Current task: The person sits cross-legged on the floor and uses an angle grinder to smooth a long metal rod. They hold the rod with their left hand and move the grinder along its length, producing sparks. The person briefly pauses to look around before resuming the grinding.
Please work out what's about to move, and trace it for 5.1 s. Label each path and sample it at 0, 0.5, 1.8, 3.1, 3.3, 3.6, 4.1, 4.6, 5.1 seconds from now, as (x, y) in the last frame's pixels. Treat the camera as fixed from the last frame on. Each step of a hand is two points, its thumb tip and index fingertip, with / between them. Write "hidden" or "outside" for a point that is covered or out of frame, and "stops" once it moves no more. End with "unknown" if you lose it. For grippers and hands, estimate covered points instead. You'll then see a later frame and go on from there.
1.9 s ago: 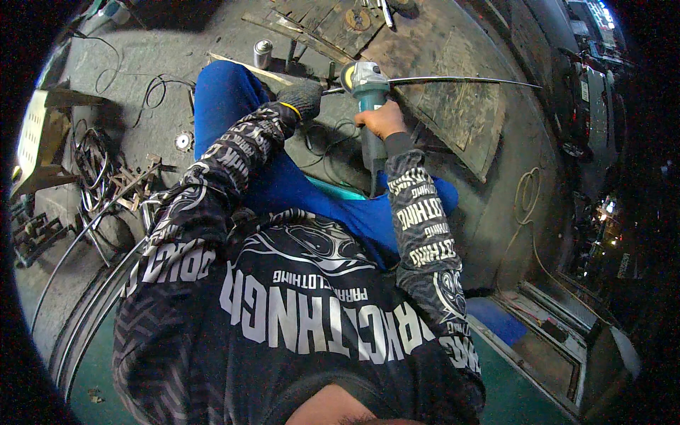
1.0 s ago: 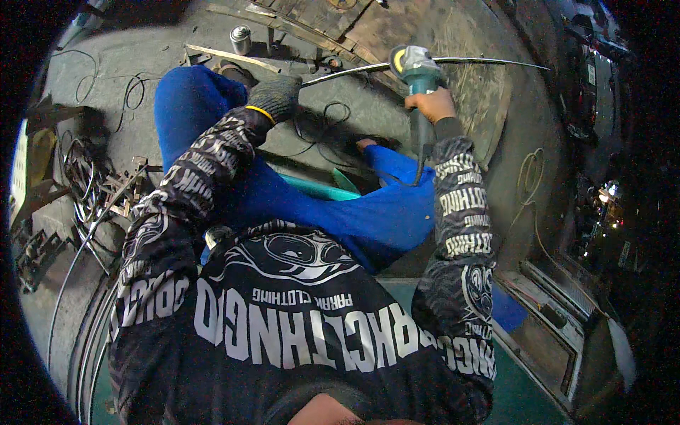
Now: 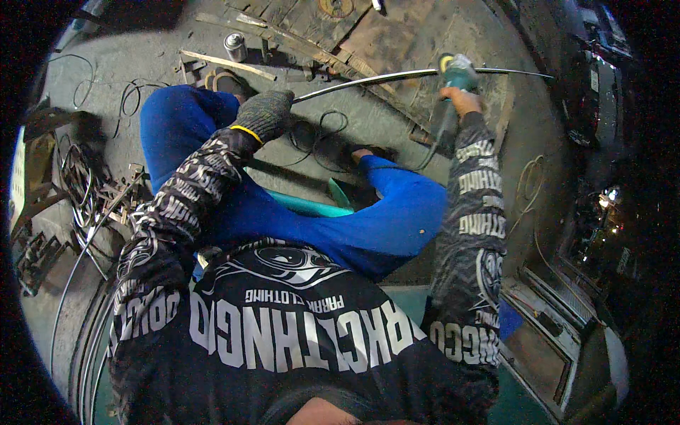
teal angle grinder: (457, 84) (377, 101) (448, 86) (377, 87) (348, 93) (343, 111) (387, 103) (458, 92) (485, 87)
long metal rod: (404, 74) (422, 80) (402, 75) (418, 77) (408, 75) (409, 78) (419, 72) (404, 73) (406, 74)
right hand: (442, 92)/(451, 94) (357, 124)/(382, 120) (429, 100)/(446, 102) (358, 108)/(386, 101) (331, 121)/(361, 106) (325, 136)/(353, 120) (373, 128)/(392, 119) (442, 105)/(445, 100) (473, 92)/(476, 96)

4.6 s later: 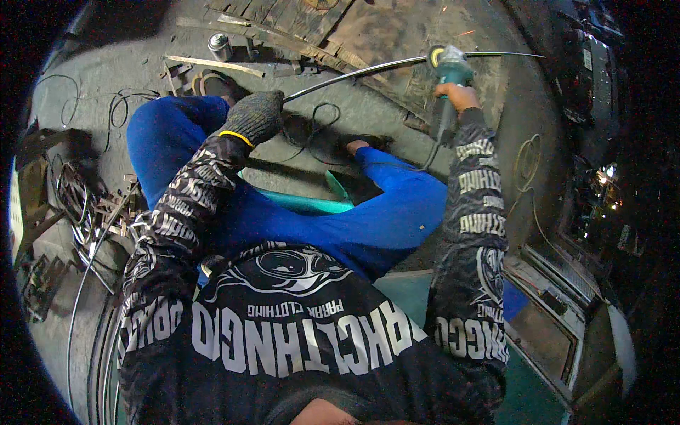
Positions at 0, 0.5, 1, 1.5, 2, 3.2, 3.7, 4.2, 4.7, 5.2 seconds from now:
teal angle grinder: (452, 80) (479, 73) (433, 77) (386, 94) (342, 110) (475, 66) (456, 68) (386, 85) (346, 101) (364, 101)
long metal rod: (395, 64) (398, 65) (396, 69) (420, 70) (411, 70) (397, 66) (398, 67) (418, 69) (406, 66) (409, 66)
right hand: (436, 93)/(439, 88) (467, 78)/(470, 82) (412, 95)/(424, 95) (367, 119)/(392, 111) (327, 141)/(355, 121) (462, 74)/(467, 75) (441, 74)/(445, 76) (365, 104)/(393, 98) (326, 128)/(359, 114) (346, 126)/(372, 116)

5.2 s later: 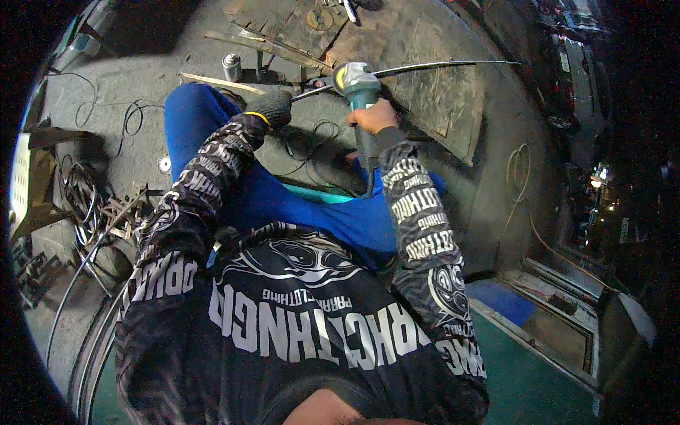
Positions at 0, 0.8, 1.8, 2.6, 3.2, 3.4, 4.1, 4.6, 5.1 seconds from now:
teal angle grinder: (362, 99) (446, 69) (408, 84) (346, 105) (402, 88) (427, 77) (444, 64) (373, 88) (345, 104)
long metal rod: (397, 70) (390, 69) (381, 74) (391, 73) (370, 75) (386, 67) (391, 66) (399, 68) (391, 68)
right hand: (349, 119)/(370, 113) (432, 75)/(438, 78) (390, 93)/(403, 97) (334, 129)/(354, 116) (390, 105)/(406, 102) (414, 87)/(428, 90) (429, 73)/(437, 76) (356, 106)/(380, 101) (331, 123)/(350, 110)

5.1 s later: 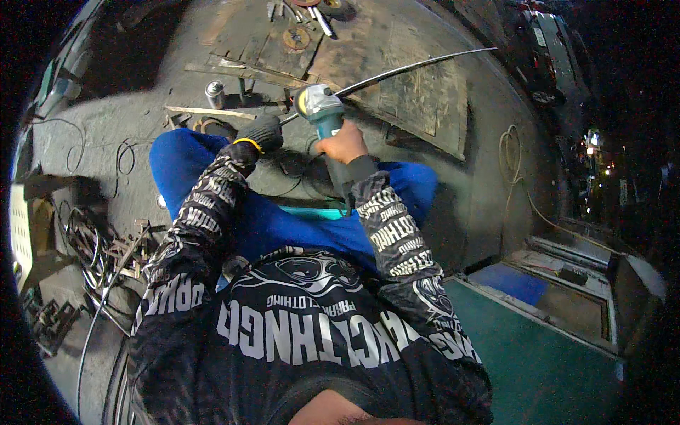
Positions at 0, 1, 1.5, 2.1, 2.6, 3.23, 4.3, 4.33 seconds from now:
teal angle grinder: (329, 124) (415, 88) (439, 76) (398, 93) (353, 111) (328, 116) (362, 111) (364, 109)
right hand: (319, 146)/(336, 130) (402, 97)/(416, 100) (430, 81)/(431, 85) (385, 113)/(397, 109) (342, 129)/(362, 122) (317, 139)/(337, 128) (351, 129)/(373, 120) (353, 128)/(373, 121)

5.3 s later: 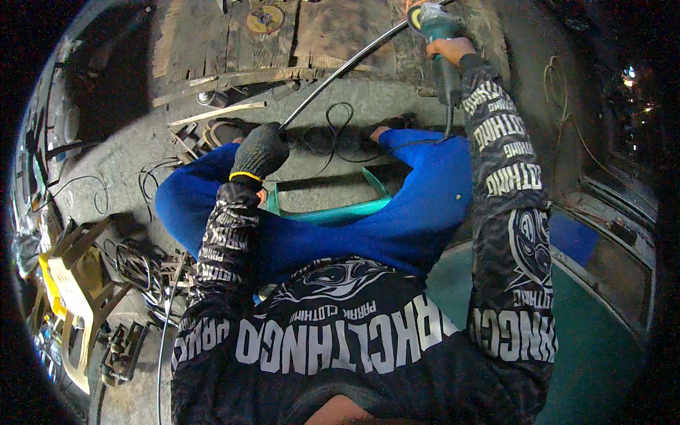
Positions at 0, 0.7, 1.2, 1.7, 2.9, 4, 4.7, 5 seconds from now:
teal angle grinder: (443, 37) (442, 26) (382, 70) (335, 111) (365, 101) (452, 20) (429, 31) (396, 65)
long metal rod: (359, 57) (366, 52) (399, 30) (376, 50) (375, 47) (367, 53) (372, 54) (359, 66)
right hand: (428, 58)/(428, 54) (430, 38)/(432, 39) (368, 97)/(392, 88) (334, 142)/(355, 122) (358, 129)/(379, 113) (435, 33)/(439, 31) (410, 48)/(426, 45) (384, 87)/(406, 78)

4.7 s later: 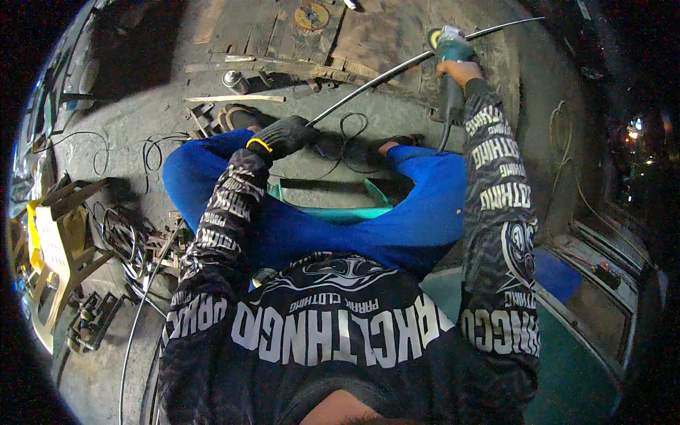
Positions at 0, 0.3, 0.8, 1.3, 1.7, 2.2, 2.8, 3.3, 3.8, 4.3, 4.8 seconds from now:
teal angle grinder: (454, 57) (420, 81) (375, 109) (360, 113) (362, 114) (392, 106) (441, 78) (475, 58) (473, 56) (442, 71) (402, 93)
long metal rod: (402, 67) (388, 76) (411, 64) (407, 65) (410, 63) (410, 64) (393, 71) (399, 66) (400, 66) (400, 73) (420, 62)
right hand: (435, 69)/(448, 69) (407, 99)/(426, 95) (364, 135)/(385, 124) (353, 146)/(375, 126) (355, 144)/(376, 125) (382, 131)/(402, 119) (423, 100)/(438, 96) (462, 73)/(464, 68) (461, 71)/(465, 67) (427, 85)/(444, 86) (389, 116)/(413, 110)

